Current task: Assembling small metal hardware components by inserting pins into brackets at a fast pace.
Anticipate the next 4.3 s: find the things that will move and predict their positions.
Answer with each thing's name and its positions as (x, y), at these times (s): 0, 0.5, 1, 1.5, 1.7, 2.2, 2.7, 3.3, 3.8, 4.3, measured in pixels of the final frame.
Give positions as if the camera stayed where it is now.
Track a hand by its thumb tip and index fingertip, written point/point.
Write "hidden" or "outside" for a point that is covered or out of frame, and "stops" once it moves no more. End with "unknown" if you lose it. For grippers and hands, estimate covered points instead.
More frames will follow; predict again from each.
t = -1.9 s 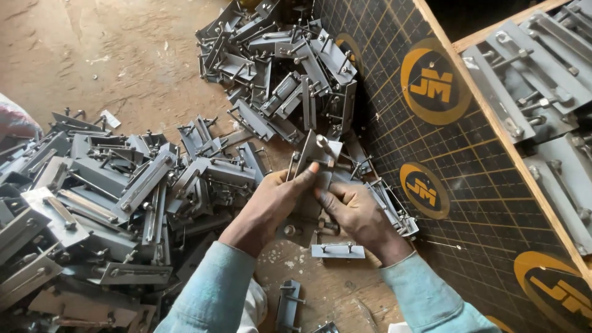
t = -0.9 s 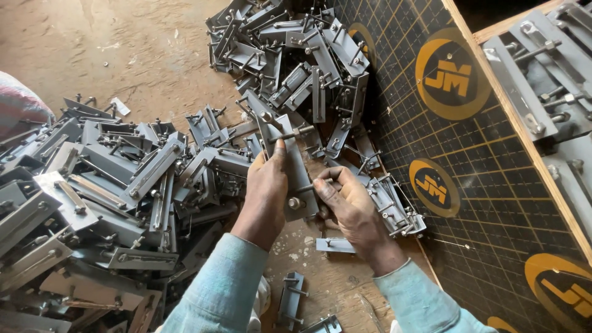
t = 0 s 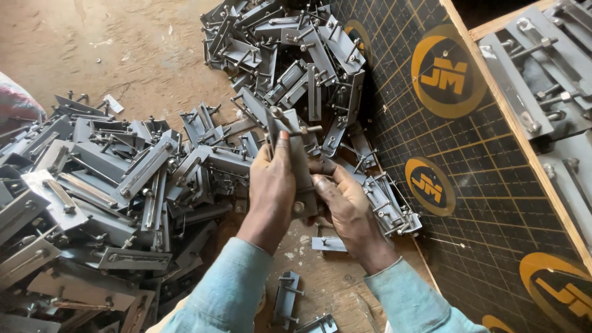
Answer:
grey angle bracket with U-bolt: (294, 166) (327, 180) (332, 178) (291, 160) (220, 160) (196, 171) (214, 169) stops
grey angle bracket with U-bolt: (251, 144) (251, 144) (251, 144) (251, 144) (251, 144) (251, 144) (251, 144) (267, 153) (312, 149) (305, 148)
handful of small steel nuts: hidden hidden hidden (370, 174) (371, 173) (369, 174) (363, 171) (355, 177) (362, 172) (361, 173)
left hand: (286, 131)/(298, 148) (341, 148)/(342, 168) (337, 158)/(333, 163) (288, 133)/(280, 142) (223, 128)/(211, 143) (253, 143)/(218, 130) (275, 185)/(276, 172) (273, 190)/(278, 169) (308, 132)/(289, 147) (282, 145)/(284, 158)
right hand: (317, 178)/(303, 163) (345, 152)/(334, 152) (345, 149)/(337, 156) (383, 140)/(363, 154) (384, 140)/(364, 153) (382, 142)/(363, 153) (375, 142)/(357, 151) (359, 153)/(345, 159) (367, 147)/(353, 154) (369, 147)/(353, 154)

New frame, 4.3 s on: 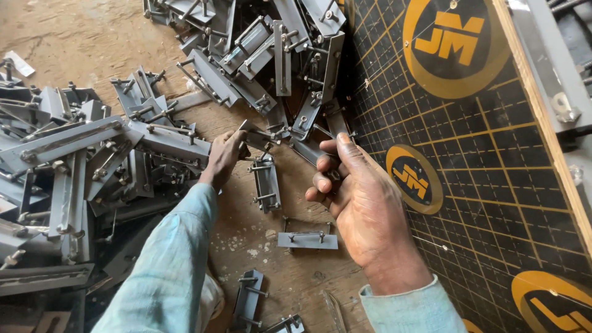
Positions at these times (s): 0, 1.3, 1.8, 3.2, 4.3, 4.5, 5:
grey angle bracket with U-bolt: (256, 136) (241, 142) (244, 141) hidden hidden hidden hidden
left hand: (241, 126)/(245, 143) (234, 130)/(237, 144) (233, 131)/(244, 135) (248, 203)/(258, 197) (254, 194)/(250, 209) (255, 205)/(251, 204) (258, 202)/(258, 210)
right hand: (346, 138)/(323, 148) (343, 141)/(324, 151) (341, 142)/(322, 152) (269, 185)/(262, 174) (267, 183)/(262, 185) (271, 178)/(264, 178) (264, 184)/(262, 180)

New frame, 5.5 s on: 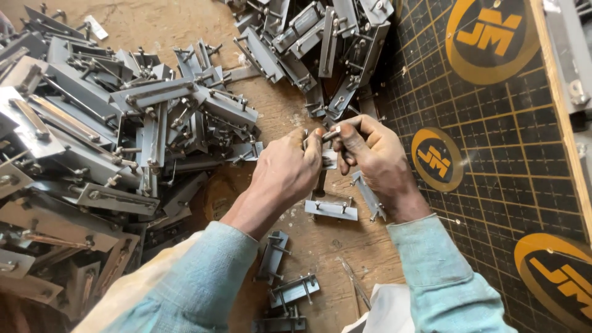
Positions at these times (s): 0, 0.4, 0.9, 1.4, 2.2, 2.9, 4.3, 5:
grey angle bracket with U-bolt: (324, 157) (329, 149) (333, 148) (331, 152) (330, 154) (329, 147) stops
left hand: (320, 135)/(313, 152) (324, 131)/(321, 141) (316, 132)/(313, 149) (323, 133)/(323, 165) (319, 134)/(319, 159) (317, 134)/(313, 153) (310, 152)/(327, 163) (319, 146)/(324, 158)
right hand: (340, 123)/(333, 127) (340, 123)/(338, 121) (338, 119)/(333, 112) (336, 127)/(337, 130) (341, 129)/(335, 128) (362, 118)/(358, 139) (358, 118)/(338, 112) (352, 119)/(335, 117)

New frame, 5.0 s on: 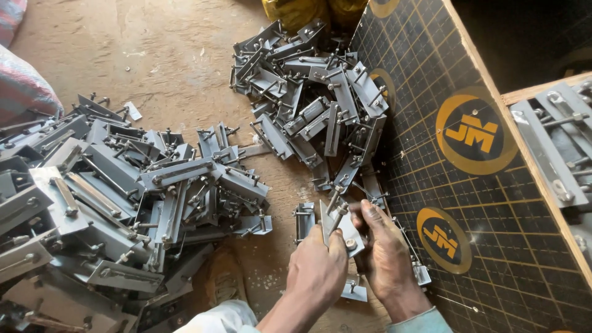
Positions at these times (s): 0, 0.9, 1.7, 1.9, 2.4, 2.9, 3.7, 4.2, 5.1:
grey angle bracket with U-bolt: (342, 229) (340, 232) (329, 232) (335, 235) (358, 228) (354, 223) (341, 217) (332, 217) (333, 222)
left hand: (332, 234)/(336, 244) (341, 223)/(342, 249) (328, 223)/(331, 232) (330, 224)/(335, 233) (364, 285)/(356, 223) (352, 212)/(357, 223) (345, 199)/(353, 225) (335, 202)/(352, 223) (328, 190)/(317, 196)
right hand: (361, 208)/(345, 204) (364, 210)/(351, 207) (343, 222)/(340, 229) (343, 230)/(347, 235) (354, 234)/(347, 228) (366, 223)/(360, 215) (350, 218)/(341, 214) (342, 219)/(333, 209) (354, 218)/(342, 207)

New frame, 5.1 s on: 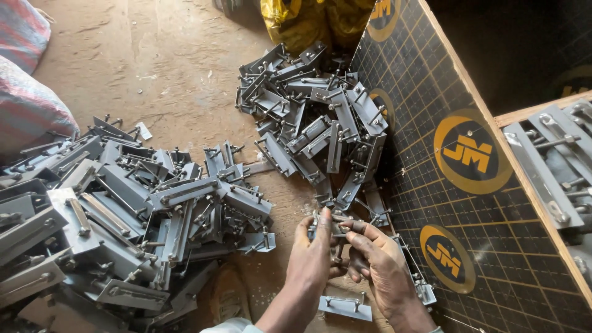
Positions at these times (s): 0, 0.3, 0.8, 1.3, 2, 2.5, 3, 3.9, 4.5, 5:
grey angle bracket with U-bolt: (328, 240) (321, 235) (307, 224) (312, 219) (324, 232) (327, 231) (330, 230) (338, 230) (338, 227) (340, 235)
left hand: (322, 210)/(314, 215) (303, 204)/(332, 223) (312, 222)/(302, 214) (317, 223)/(302, 209) (323, 229)/(323, 221) (321, 226)/(326, 225) (338, 229)/(323, 220) (346, 239)/(327, 207) (346, 241)/(329, 210) (346, 245)/(337, 218)
right hand: (349, 236)/(339, 226) (342, 251)/(325, 239) (329, 249)/(320, 237) (325, 248)/(325, 244) (345, 237)/(341, 231) (349, 233)/(344, 236) (349, 229)/(339, 226) (360, 228)/(350, 208) (355, 233)/(346, 216) (360, 226)/(354, 227)

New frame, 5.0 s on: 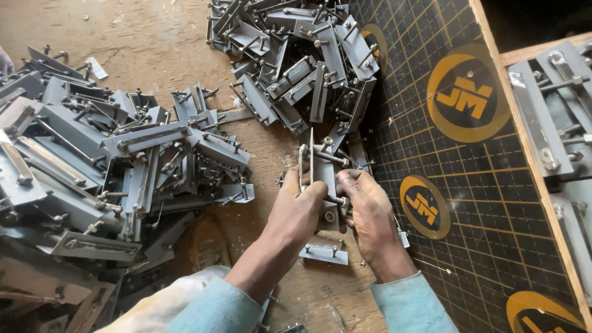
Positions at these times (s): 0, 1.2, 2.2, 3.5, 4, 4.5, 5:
grey angle bracket with U-bolt: (322, 183) (315, 201) (310, 198) (316, 201) (308, 200) stops
left hand: (328, 193)/(319, 166) (320, 161)/(323, 175) (314, 156)/(315, 190) (326, 170)/(324, 195) (310, 163)/(314, 188) (314, 159)/(318, 187) (319, 168)/(322, 192)
right hand: (344, 173)/(337, 175) (346, 172)/(350, 157) (350, 172)/(351, 148) (372, 161)/(371, 150) (369, 166)/(358, 164) (344, 176)/(349, 156) (355, 166)/(351, 153)

